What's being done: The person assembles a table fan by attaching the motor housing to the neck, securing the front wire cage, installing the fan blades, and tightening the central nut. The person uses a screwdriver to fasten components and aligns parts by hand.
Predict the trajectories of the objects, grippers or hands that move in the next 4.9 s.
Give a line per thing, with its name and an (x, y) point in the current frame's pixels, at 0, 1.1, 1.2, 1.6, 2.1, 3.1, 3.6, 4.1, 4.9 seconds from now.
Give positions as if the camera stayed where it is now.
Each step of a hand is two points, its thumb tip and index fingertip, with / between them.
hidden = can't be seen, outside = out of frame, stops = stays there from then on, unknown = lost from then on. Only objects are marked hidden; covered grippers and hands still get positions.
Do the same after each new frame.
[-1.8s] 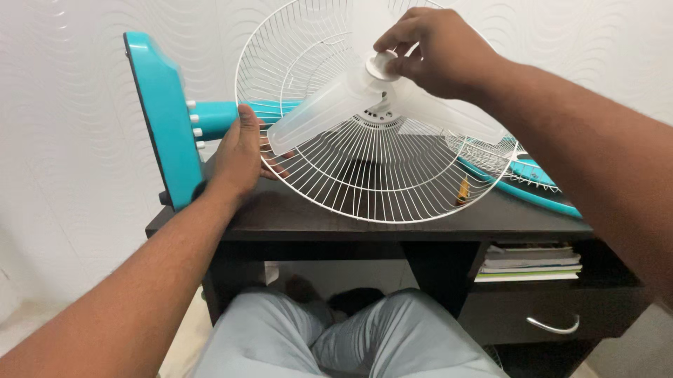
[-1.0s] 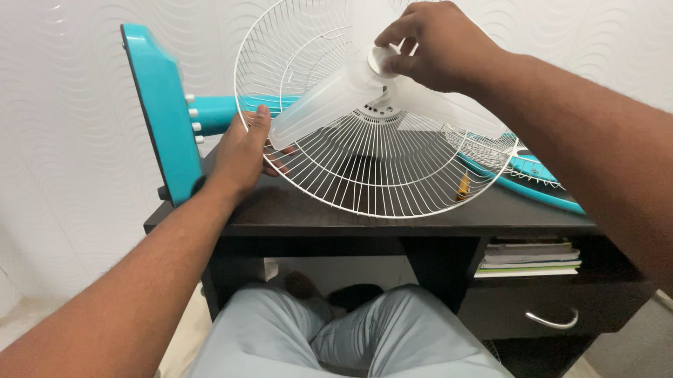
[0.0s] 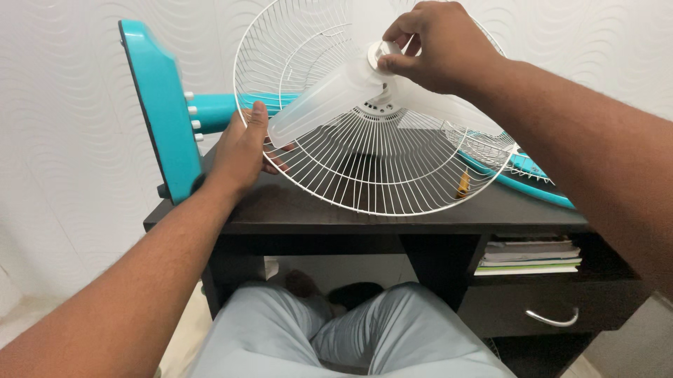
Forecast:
right hand: (384, 65)/(391, 38) (386, 65)/(375, 44) (386, 68)/(371, 45) (378, 58)/(391, 39) (376, 61)/(388, 38) (383, 84)/(375, 66) (398, 57)/(411, 42) (368, 69)/(371, 48) (377, 61)/(404, 47)

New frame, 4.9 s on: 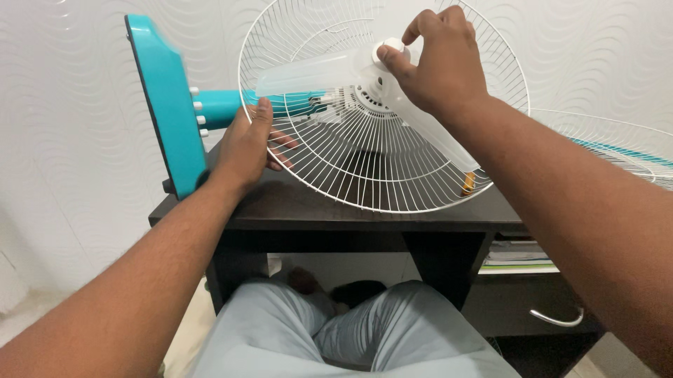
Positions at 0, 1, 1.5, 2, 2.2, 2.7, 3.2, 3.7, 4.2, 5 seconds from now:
translucent three-blade fan propeller: (385, 76) (385, 71) (385, 70) (383, 73) (386, 75) (389, 72) (398, 78) (397, 78) stops
left hand: (262, 96)/(272, 110) (260, 95)/(271, 108) (256, 95)/(269, 112) (257, 98)/(268, 115) (262, 99)/(262, 116) (326, 108)/(262, 62) (387, 90)/(391, 42) (393, 86)/(397, 14) (387, 91)/(400, 37) (401, 73)/(385, 55)
right hand: (383, 55)/(411, 40) (379, 49)/(413, 50) (395, 37)/(408, 48) (402, 58)/(409, 53) (401, 65)/(419, 64) (386, 100)/(418, 96) (398, 122)/(389, 126) (383, 128)/(375, 134) (385, 135)/(376, 139) (390, 135)/(383, 145)

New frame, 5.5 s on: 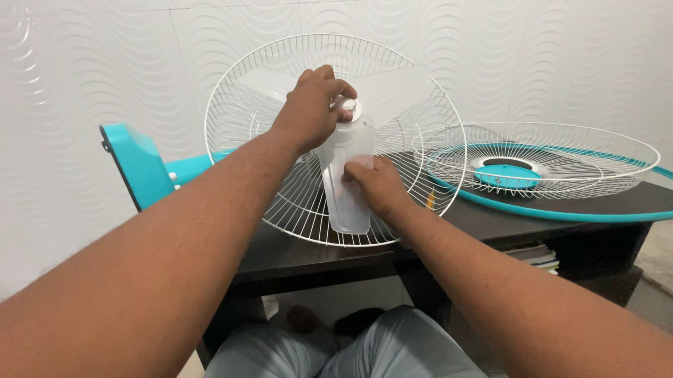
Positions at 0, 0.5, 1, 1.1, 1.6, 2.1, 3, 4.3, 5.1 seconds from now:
left hand: (352, 117)/(351, 98) (364, 115)/(348, 102) (343, 110)/(342, 111) (341, 115)/(339, 109) (360, 111)/(331, 106) (356, 103)/(340, 107) (357, 102)/(340, 111) (365, 109)/(333, 107) (365, 105)/(336, 109)

